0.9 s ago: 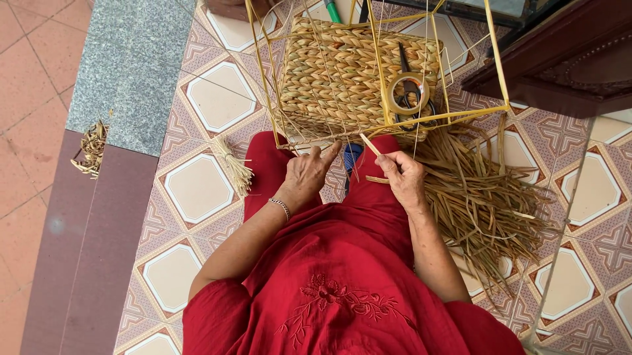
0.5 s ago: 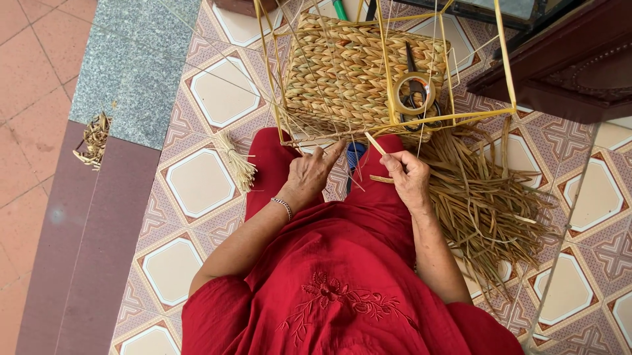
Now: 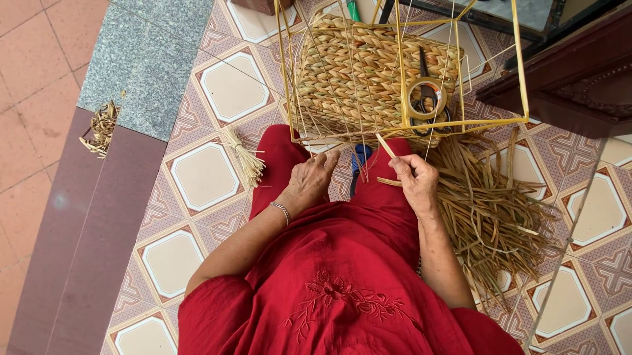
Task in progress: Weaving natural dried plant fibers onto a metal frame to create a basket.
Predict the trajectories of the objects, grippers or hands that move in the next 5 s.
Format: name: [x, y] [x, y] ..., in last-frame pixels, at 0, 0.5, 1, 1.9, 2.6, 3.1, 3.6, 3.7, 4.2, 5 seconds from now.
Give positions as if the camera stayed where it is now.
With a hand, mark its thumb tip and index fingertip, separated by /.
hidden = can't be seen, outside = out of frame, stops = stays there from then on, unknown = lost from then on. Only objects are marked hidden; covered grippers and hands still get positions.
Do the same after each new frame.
yellow metal wire basket frame: [398, 69] [400, 68] [409, 62] [398, 62] [396, 60] [396, 62] [398, 64] [399, 62] [395, 61] [405, 53]
long dried fiber strand: [392, 154] [392, 154] [394, 159] [447, 123] [455, 159] [387, 155] [410, 174] [411, 172] [403, 225] [218, 164]
left hand: [323, 179]/[337, 149] [323, 165]/[343, 140] [362, 143]/[367, 117] [381, 132]/[381, 127] [370, 134]/[377, 132] [373, 139]/[385, 114] [382, 133]/[377, 124] [383, 132]/[377, 126] [370, 132]/[382, 128] [378, 116]/[382, 114]
right hand: [394, 159]/[393, 162] [395, 159]/[394, 163] [392, 168]/[394, 167] [398, 98]/[406, 101] [416, 129]/[422, 130] [389, 154]/[390, 150] [388, 151]/[396, 133] [395, 136]/[400, 124] [407, 92]/[408, 101] [522, 101]/[510, 99]

